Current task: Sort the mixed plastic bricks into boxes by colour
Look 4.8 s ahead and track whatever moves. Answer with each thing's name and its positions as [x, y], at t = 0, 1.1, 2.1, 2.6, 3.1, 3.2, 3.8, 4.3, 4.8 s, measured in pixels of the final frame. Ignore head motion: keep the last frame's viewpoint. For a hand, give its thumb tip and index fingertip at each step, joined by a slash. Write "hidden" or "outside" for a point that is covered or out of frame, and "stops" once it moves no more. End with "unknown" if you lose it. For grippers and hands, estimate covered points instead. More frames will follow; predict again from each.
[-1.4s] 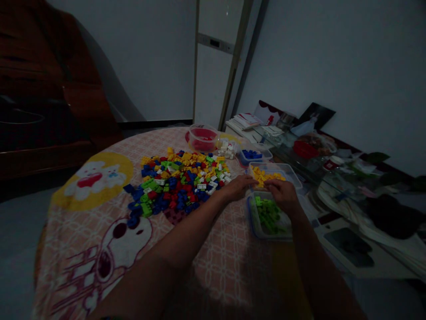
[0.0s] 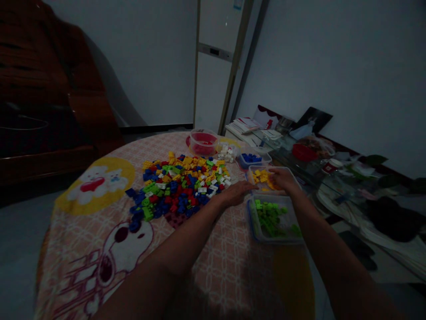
yellow plastic brick: hidden hidden hidden hidden hidden hidden hidden [225, 163] [235, 177]
left hand: [243, 194]/[258, 189] [209, 164]/[214, 161] [216, 168]/[216, 170] [249, 173]/[252, 174] [215, 166]/[218, 162] [210, 167]/[213, 165] [214, 174]/[216, 169] [224, 170]/[224, 166] [256, 180]/[257, 175]

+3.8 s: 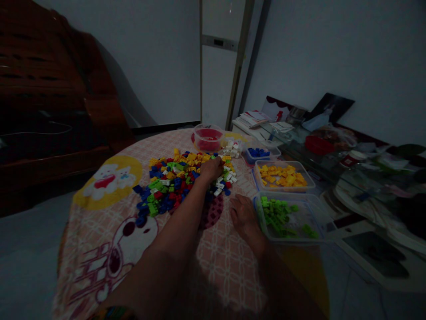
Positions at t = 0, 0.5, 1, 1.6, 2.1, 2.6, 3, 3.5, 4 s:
yellow plastic brick: hidden [230, 158] [241, 173] [256, 192] [253, 194] hidden hidden hidden hidden
left hand: [219, 170]/[221, 164] [229, 166]/[229, 162] [262, 175]/[264, 170] [250, 187]/[258, 191] [251, 192]/[258, 195] [259, 177]/[263, 168] [226, 168]/[231, 163] [226, 174]/[229, 170] [220, 175]/[225, 170]
right hand: [232, 208]/[228, 203] [233, 209]/[228, 203] [233, 209]/[228, 201] [233, 209]/[229, 199] [233, 208]/[228, 201] [233, 208]/[229, 202] [236, 205]/[234, 210] stops

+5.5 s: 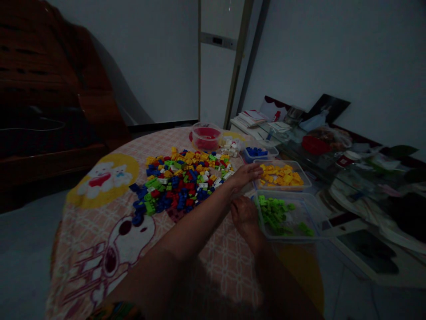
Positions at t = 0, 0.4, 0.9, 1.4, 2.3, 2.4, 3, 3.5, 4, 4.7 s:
left hand: [261, 173]/[262, 165] [201, 150]/[199, 141] [207, 161]/[206, 160] [218, 158]/[220, 162] [216, 170]/[217, 168] [216, 167]/[217, 167] [249, 171]/[249, 169] [253, 173]/[255, 167] [214, 165]/[216, 160] [212, 164]/[214, 165]

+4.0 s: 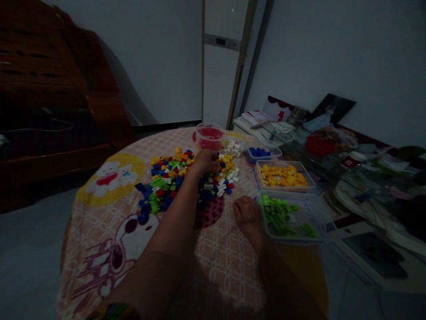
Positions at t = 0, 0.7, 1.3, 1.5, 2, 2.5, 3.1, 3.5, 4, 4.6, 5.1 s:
yellow plastic brick: hidden hidden [240, 168] [256, 174] hidden hidden hidden hidden hidden hidden hidden
yellow plastic brick: hidden hidden hidden hidden hidden hidden hidden [249, 169] [262, 178] hidden hidden
left hand: [217, 165]/[219, 160] [215, 164]/[216, 165] [238, 161]/[239, 164] [254, 169]/[256, 170] [252, 171]/[255, 167] [217, 162]/[218, 162] [223, 170]/[221, 169] [246, 169]/[245, 166] [259, 181]/[262, 177] [235, 166]/[239, 163] [221, 177]/[221, 175]

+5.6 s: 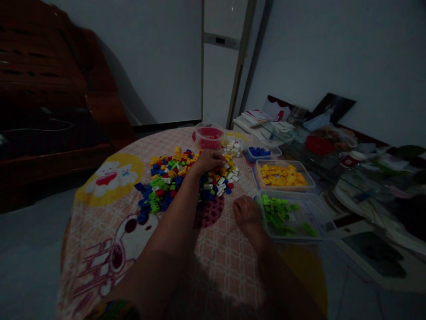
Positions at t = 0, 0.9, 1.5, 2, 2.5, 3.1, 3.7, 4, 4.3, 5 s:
white plastic brick: hidden hidden hidden hidden hidden hidden [268, 167] [243, 141] hidden hidden
left hand: [225, 164]/[226, 164] [259, 179]/[264, 173] [226, 164]/[228, 163] [231, 174]/[234, 173] [268, 184]/[275, 186] [267, 183]/[269, 185] [264, 170]/[269, 168] [240, 143]/[242, 139] [236, 140]/[238, 136] [193, 154]/[194, 147]

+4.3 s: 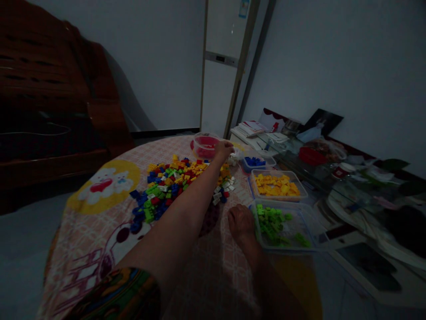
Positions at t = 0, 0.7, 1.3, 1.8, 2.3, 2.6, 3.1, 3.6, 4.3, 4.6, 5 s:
pile of mixed plastic bricks: [180, 188] [180, 188] [190, 190] [187, 190] [190, 193] [193, 192] [201, 188] [201, 188] [193, 185] stops
yellow plastic brick: hidden hidden hidden hidden hidden [232, 193] [232, 193] [232, 193] [236, 188] [250, 184] hidden
left hand: [232, 150]/[234, 146] [190, 163]/[192, 156] [181, 169]/[182, 166] [215, 168]/[219, 163] [153, 194]/[145, 173] [161, 227]/[145, 190] [190, 194]/[186, 169] [210, 171]/[212, 164] [231, 189]/[234, 187] [246, 187]/[247, 183] [235, 179]/[241, 173]

